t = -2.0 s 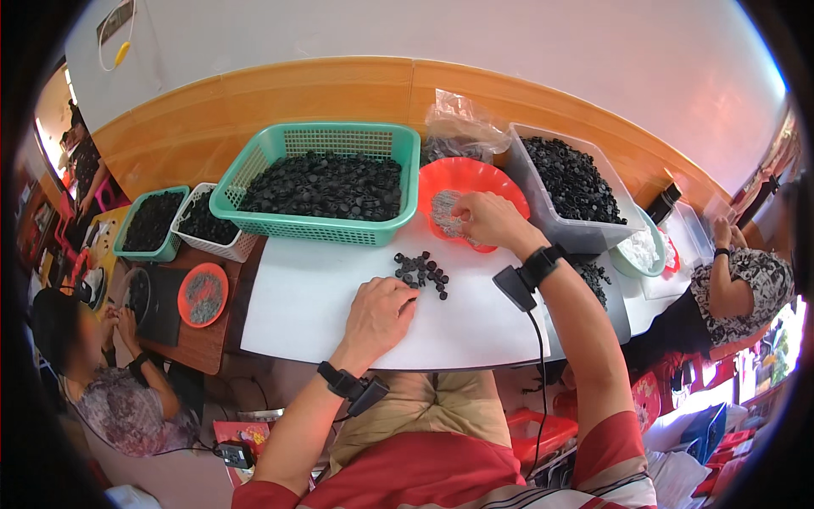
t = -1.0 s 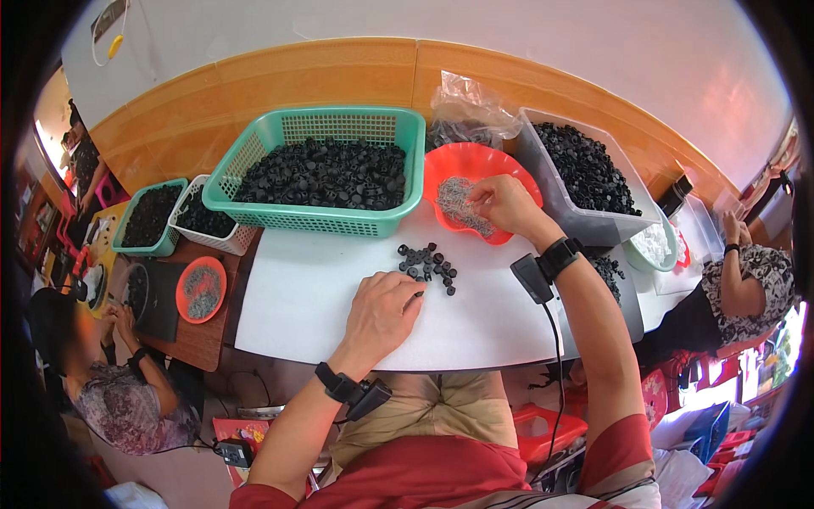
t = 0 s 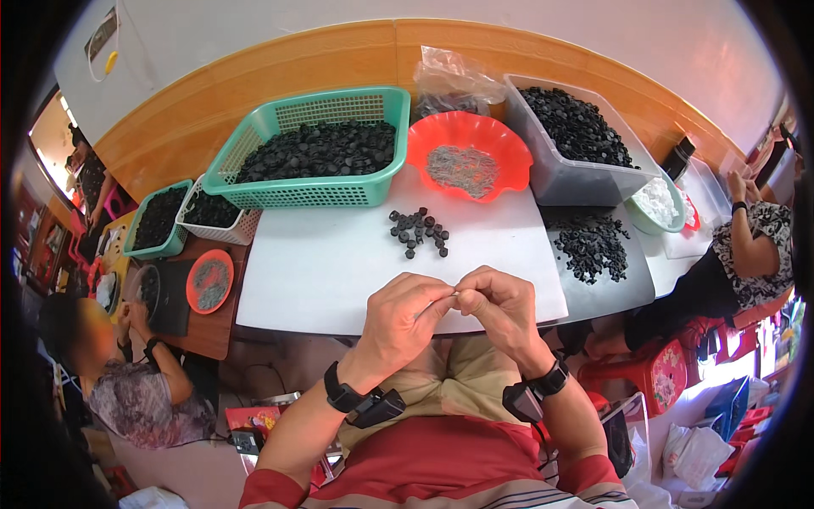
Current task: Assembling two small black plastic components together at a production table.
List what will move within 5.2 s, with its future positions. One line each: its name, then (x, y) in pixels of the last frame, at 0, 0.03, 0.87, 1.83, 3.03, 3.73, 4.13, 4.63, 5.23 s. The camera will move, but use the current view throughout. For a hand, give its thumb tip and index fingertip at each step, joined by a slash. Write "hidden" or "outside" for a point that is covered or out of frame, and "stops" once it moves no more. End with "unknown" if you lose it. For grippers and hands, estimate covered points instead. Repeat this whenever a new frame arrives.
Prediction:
small black plastic wheel: (410, 253) (410, 253) (409, 253) (448, 289) (460, 295) (471, 297) (473, 295) (474, 289) (476, 285)
thin metal axle pin: (454, 294) (455, 294) (472, 284) (455, 287) hidden hidden hidden hidden hidden
left hand: (449, 301)/(451, 289) (449, 302)/(451, 291) (409, 263)/(404, 247) (445, 296)/(448, 279) (456, 302)/(455, 286) (463, 303)/(457, 284) (457, 295)/(462, 279) (456, 287)/(463, 276) (460, 288)/(462, 275)
right hand: (460, 295)/(454, 293) (460, 297)/(455, 295) (482, 287)/(476, 287) (462, 292)/(460, 289) (469, 298)/(467, 292) (467, 311)/(464, 286) (464, 304)/(469, 280) (467, 298)/(474, 285) (467, 293)/(473, 279)

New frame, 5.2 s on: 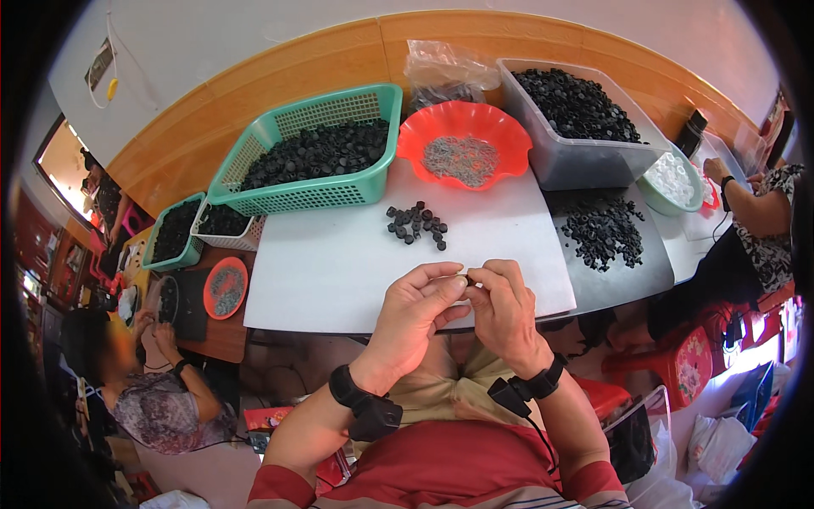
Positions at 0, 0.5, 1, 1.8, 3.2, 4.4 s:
small black plastic wheel: (469, 279) (484, 269) (484, 270) (487, 269) (459, 274) (451, 284)
small black plastic wheel: (390, 213) (390, 213) (389, 212) (413, 250) (431, 270) (447, 281)
thin metal axle pin: hidden (476, 266) (476, 268) (481, 266) (450, 273) hidden
left hand: (456, 283)/(460, 269) (383, 217)/(383, 203) (388, 222)/(387, 207) (417, 259)/(416, 246) (411, 270)/(422, 258) (430, 281)/(441, 273)
right hand: (467, 287)/(470, 273) (481, 277)/(486, 266) (481, 279)/(485, 267) (487, 275)/(487, 267) (457, 285)/(462, 267) (449, 295)/(454, 277)

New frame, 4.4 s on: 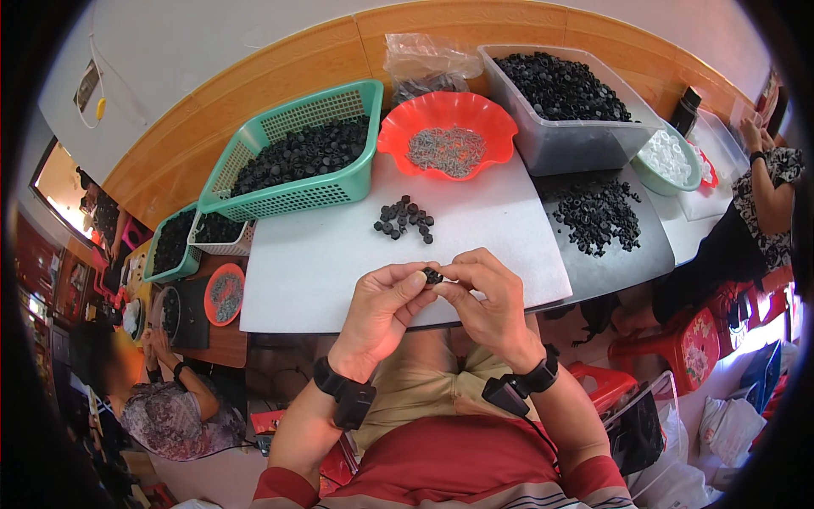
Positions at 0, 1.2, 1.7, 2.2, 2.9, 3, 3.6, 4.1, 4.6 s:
small black plastic wheel: (438, 277) (448, 283) (453, 286) (459, 284) (458, 285) (459, 286) (458, 294) (453, 294) (450, 297)
small black plastic wheel: (430, 275) (443, 281) (449, 284) (455, 283) (455, 284) (456, 285) (455, 294) (449, 294) (446, 298)
left hand: (417, 275)/(427, 267) (432, 285)/(441, 274) (439, 288)/(448, 280) (445, 288)/(452, 280) (447, 291)/(454, 283) (447, 291)/(454, 284) (444, 296)/(447, 285) (439, 295)/(440, 285) (435, 294)/(440, 283)
right hand: (437, 288)/(440, 270) (452, 290)/(454, 275) (460, 294)/(461, 278) (462, 291)/(464, 278) (458, 294)/(462, 287) (457, 295)/(463, 282) (454, 304)/(452, 280) (446, 310)/(448, 286) (442, 310)/(444, 291)

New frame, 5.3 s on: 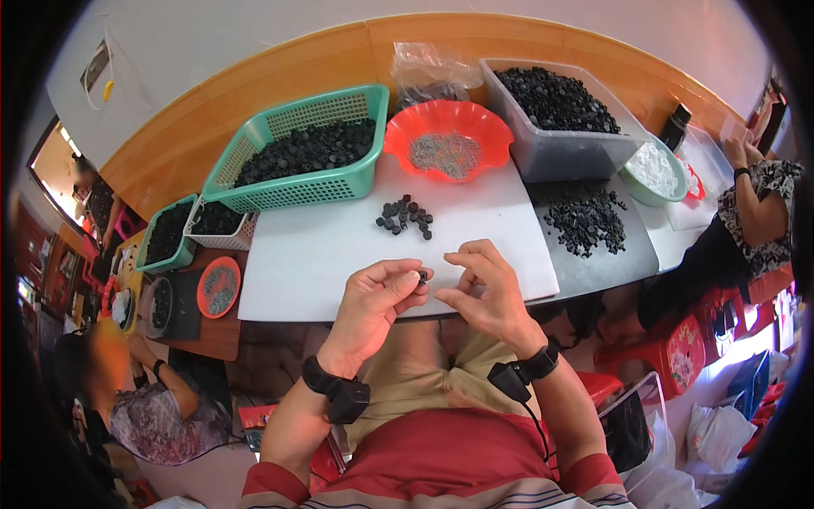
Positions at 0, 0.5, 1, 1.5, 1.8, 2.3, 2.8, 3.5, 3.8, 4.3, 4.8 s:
small black plastic wheel: (424, 275) (394, 230) (374, 208) hidden hidden hidden hidden hidden hidden hidden hidden
small black plastic wheel: (421, 276) (391, 230) (372, 208) hidden hidden hidden hidden hidden hidden hidden hidden
left hand: (410, 277)/(418, 265) (391, 238)/(393, 230) (372, 213)/(372, 206) (289, 159)/(285, 150) (300, 174)/(296, 164) (390, 235)/(390, 217) (390, 238)/(390, 224) (400, 252)/(399, 240) (398, 254)/(400, 240) (391, 254)/(394, 238) (395, 262)/(401, 247)
right hand: (439, 296)/(446, 259) (448, 290)/(452, 267) (450, 290)/(452, 270) (453, 291)/(456, 273) (455, 289)/(455, 272) (453, 291)/(453, 274) (452, 290)/(451, 275) (452, 287)/(453, 277) (454, 288)/(453, 276) (452, 278)/(454, 269) (470, 207)/(475, 198)

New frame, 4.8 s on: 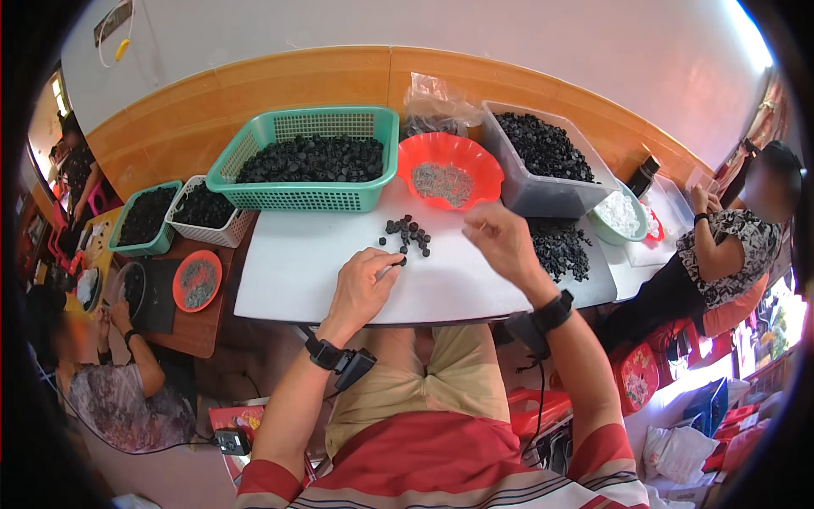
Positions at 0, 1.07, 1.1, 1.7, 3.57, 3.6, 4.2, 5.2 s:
small black plastic wheel: (401, 262) (396, 267) (396, 267) (394, 267) (407, 282) (407, 281) (407, 282) (415, 275)
thin metal axle pin: hidden hidden hidden (457, 179) (411, 277) stops
left hand: (394, 273)/(400, 260) (397, 276)/(401, 261) (397, 276)/(400, 261) (394, 274)/(394, 261) (407, 290)/(398, 266) (406, 290)/(398, 266) (406, 290)/(398, 267) (410, 278)/(411, 274)
right hand: (466, 231)/(470, 224) (454, 197)/(451, 194) (456, 197)/(451, 194) (465, 183)/(460, 178) (417, 279)/(422, 270) (418, 278)/(422, 270) (417, 281)/(422, 272) (416, 291)/(410, 267)

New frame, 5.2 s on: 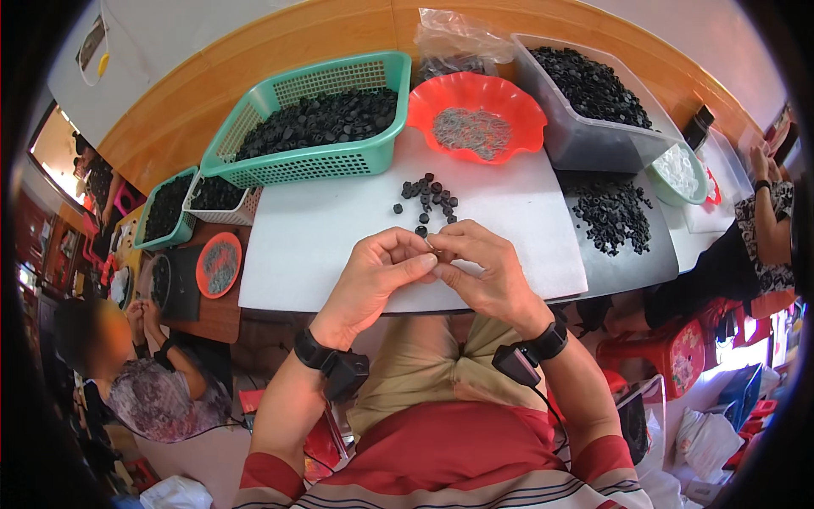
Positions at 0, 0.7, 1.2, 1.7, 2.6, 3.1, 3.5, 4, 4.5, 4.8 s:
small black plastic wheel: (436, 253) (440, 246) (444, 242) (453, 241) (458, 239) (459, 235) (462, 235) (463, 235) (457, 239) (450, 244)
small black plastic wheel: (421, 230) (421, 230) hidden hidden hidden (417, 232) (422, 235) (427, 243) stops
thin metal axle pin: (432, 249) hidden hidden hidden (448, 237) (450, 234) (452, 233) (453, 233) (448, 237) (440, 245)
left hand: (429, 259)/(430, 252) (431, 248)/(432, 242) (433, 247)/(440, 233) (434, 242)/(438, 234) (431, 245)/(427, 231) (414, 244)/(409, 225) (422, 245)/(422, 227) (432, 255)/(432, 236) (416, 242)/(428, 229) (414, 245)/(423, 236)
right hand: (439, 272)/(430, 243) (441, 264)/(440, 240) (445, 260)/(447, 242) (450, 255)/(455, 235) (457, 248)/(462, 229) (458, 244)/(465, 226) (458, 245)/(465, 227) (460, 243)/(465, 227) (456, 247)/(460, 232) (450, 254)/(453, 235)

